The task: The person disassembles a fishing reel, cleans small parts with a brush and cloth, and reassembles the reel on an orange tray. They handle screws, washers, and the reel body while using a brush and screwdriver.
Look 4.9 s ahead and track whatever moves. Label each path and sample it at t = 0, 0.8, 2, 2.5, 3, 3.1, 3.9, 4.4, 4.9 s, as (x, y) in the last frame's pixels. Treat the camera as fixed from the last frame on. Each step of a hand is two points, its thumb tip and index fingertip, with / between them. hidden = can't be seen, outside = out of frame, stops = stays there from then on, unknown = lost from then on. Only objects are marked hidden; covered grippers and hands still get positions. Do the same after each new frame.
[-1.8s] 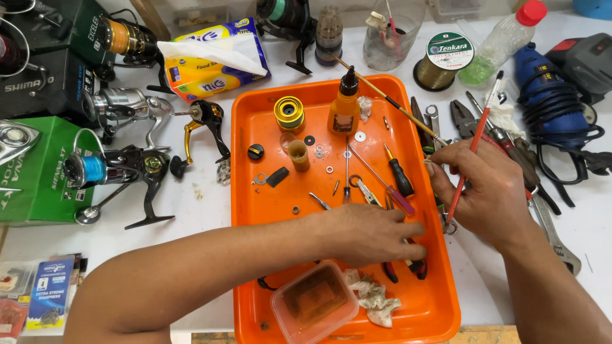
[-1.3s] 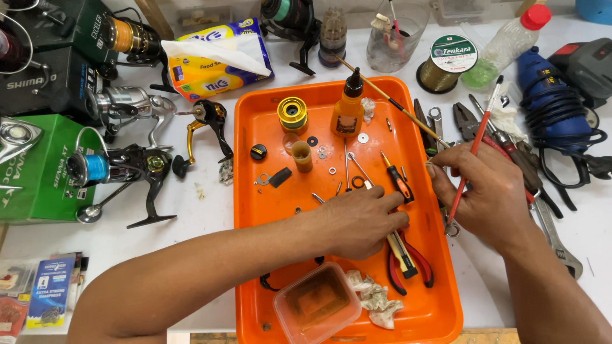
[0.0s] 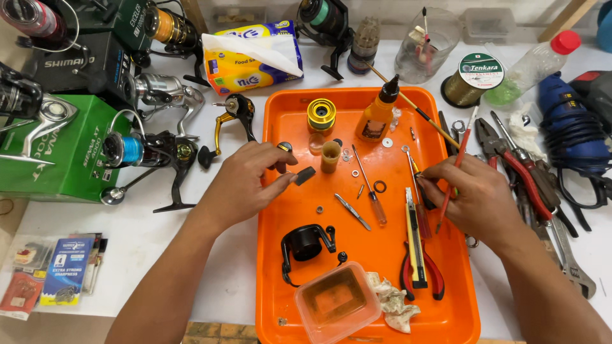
red-handled paintbrush: (457, 167) (392, 160) (464, 204) (471, 207) (435, 242) (428, 245) (411, 225) (458, 164) (362, 227)
black reel rotor with bail wire: (305, 245) (305, 245) (305, 245) (307, 243) (315, 241) (314, 236) (242, 189) (219, 184) (190, 174)
clear plastic tub of solvent: (338, 302) (338, 302) (338, 302) (338, 302) (338, 302) (338, 302) (362, 264) (387, 197) (320, 261)
left hand: (294, 176)/(293, 165) (337, 194)/(339, 179) (273, 241)/(290, 223) (297, 288)/(331, 237) (299, 269)/(341, 237) (299, 262)/(335, 235) (253, 205)/(253, 150) (208, 200)/(223, 140) (180, 194)/(184, 122)
right hand: (421, 182)/(426, 178) (356, 185)/(365, 180) (470, 230)/(425, 208) (473, 237)/(428, 202) (410, 286)/(400, 257) (397, 298)/(412, 274) (392, 289)/(398, 262) (412, 236)/(437, 197) (342, 296)/(357, 258)

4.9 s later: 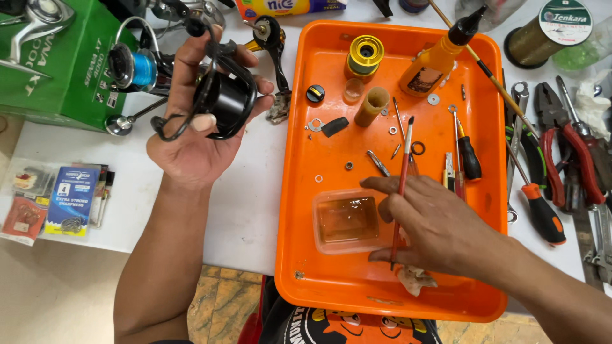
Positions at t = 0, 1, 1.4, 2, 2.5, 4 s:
red-handled paintbrush: (403, 189) (441, 247) (603, 167) (575, 219) (540, 242) (492, 215)
black reel rotor with bail wire: (224, 100) (182, 86) (191, 89) (206, 92) (235, 104) (263, 123)
crumpled stained tissue: (415, 277) (411, 261) (516, 179) (502, 216) (488, 231) hidden
yellow utility knife: (448, 174) (448, 174) (448, 174) (448, 174) (448, 174) (461, 221)
small red and black pliers: (451, 238) (451, 238) (451, 238) (451, 238) (451, 238) (444, 221)
left hand: (210, 125)/(214, 34) (162, 107)/(164, 14) (173, 110)/(176, 17) (191, 116)/(196, 28) (221, 130)/(236, 50) (250, 147)/(273, 76)
right hand: (371, 258)/(393, 222) (431, 259)/(446, 273) (523, 186)/(568, 205) (527, 230)/(520, 221) (503, 245)/(505, 233) (460, 225)/(462, 212)

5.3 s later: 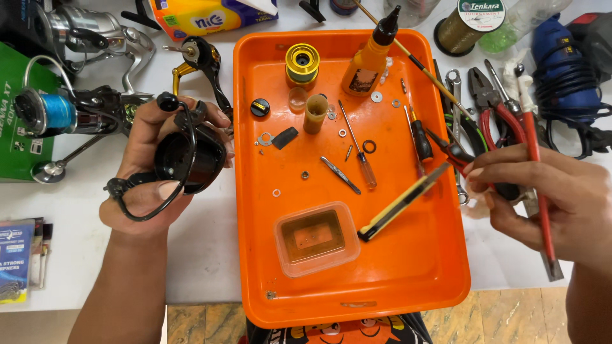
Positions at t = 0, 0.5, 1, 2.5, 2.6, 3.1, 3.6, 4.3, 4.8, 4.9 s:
red-handled paintbrush: (537, 177) (483, 203) (423, 232) (372, 126) (348, 102) (332, 111) (329, 111) (371, 102) (436, 149) (436, 150)
black reel rotor with bail wire: (187, 160) (189, 160) (186, 159) (194, 161) (193, 160) (191, 162) (192, 164) (198, 153) (224, 157) (229, 157)
crumpled stained tissue: (478, 186) (434, 226) hidden (428, 255) stops
yellow utility knife: (402, 203) (390, 225) stops
small red and black pliers: (464, 161) (433, 190) (414, 222) (415, 216) stops
small tan grease tube: (315, 114) (315, 114) (315, 114) (315, 114) (315, 114) (312, 136) (309, 134) (305, 113) stops
left hand: (171, 190)/(172, 112) (172, 189)/(192, 111) (169, 188)/(191, 108) (194, 190)/(201, 115) (191, 190)/(200, 115) (192, 193)/(200, 117) (195, 194)/(205, 119) (206, 179)/(208, 110) (239, 177)/(242, 115) (239, 179)/(246, 118)
right hand: (483, 192)/(480, 178) (440, 220)/(435, 204) (394, 235)/(403, 227) (335, 165)/(330, 123) (315, 144)/(313, 95) (317, 148)/(297, 105) (317, 144)/(291, 105) (377, 131)/(330, 95) (441, 186)/(400, 139) (436, 183)/(403, 151)

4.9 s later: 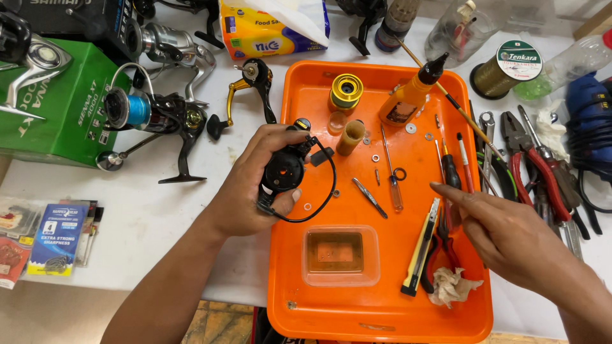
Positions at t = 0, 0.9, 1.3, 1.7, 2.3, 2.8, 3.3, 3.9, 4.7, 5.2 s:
red-handled paintbrush: (470, 186) (460, 182) (464, 182) (491, 178) (496, 143) (444, 171) (412, 163) (400, 159) stops
black reel rotor with bail wire: (284, 170) (296, 186) (299, 188) (263, 151) (260, 149) (259, 150) (262, 152) stops
left hand: (289, 191)/(304, 137) (306, 203)/(318, 151) (306, 205)/(320, 153) (280, 164)/(263, 109) (275, 163)/(260, 108) (275, 163)/(260, 109) (279, 167)/(263, 113) (281, 166)/(268, 113) stops
right hand: (466, 218)/(436, 184) (436, 206)/(421, 185) (442, 207)/(424, 187) (476, 193)/(451, 175) (484, 160)/(471, 149) (437, 191)/(446, 177) (409, 171)/(415, 156) (398, 166)/(412, 165) (369, 205)/(379, 197) (398, 190)/(415, 189)

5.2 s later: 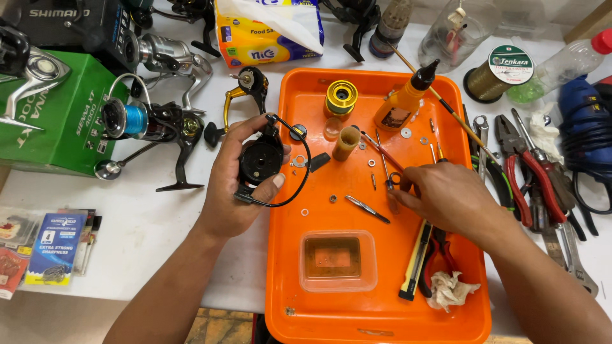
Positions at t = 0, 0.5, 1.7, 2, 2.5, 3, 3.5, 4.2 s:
small dark sandpaper piece: (318, 161) (318, 161) (373, 178) (358, 181) (312, 158) (317, 158) stops
left hand: (278, 174)/(266, 121) (277, 173)/(267, 121) (274, 176)/(265, 121) (276, 176)/(266, 121) (276, 177)/(265, 122) (278, 177)/(269, 122) (277, 177)/(268, 122) (254, 158)/(267, 120)
right hand: (395, 194)/(412, 192) (365, 189)/(349, 168) (380, 183)/(387, 171) (365, 190)/(369, 179) (341, 173)/(324, 159) (365, 185)/(368, 174) (383, 178)/(409, 182) (462, 165)/(440, 156)

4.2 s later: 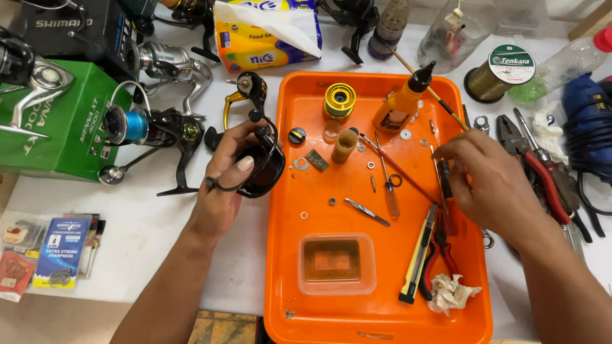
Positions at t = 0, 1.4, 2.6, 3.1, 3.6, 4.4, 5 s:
black reel rotor with bail wire: (258, 167) (244, 196) (257, 195) stops
crumpled stained tissue: (451, 293) (451, 293) (451, 293) (448, 298) (469, 252) (446, 211) (479, 166)
left hand: (249, 162)/(263, 124) (248, 211)/(228, 173) (355, 323)/(385, 252) (350, 296)/(383, 234) (348, 302)/(384, 234) (410, 209)/(383, 218) (461, 164)/(446, 163)
right hand: (460, 166)/(438, 157) (435, 193)/(444, 190) (461, 212)/(459, 203) (454, 315)/(448, 284) (497, 264)/(482, 239) (485, 203)/(465, 196) (464, 167)/(476, 157)

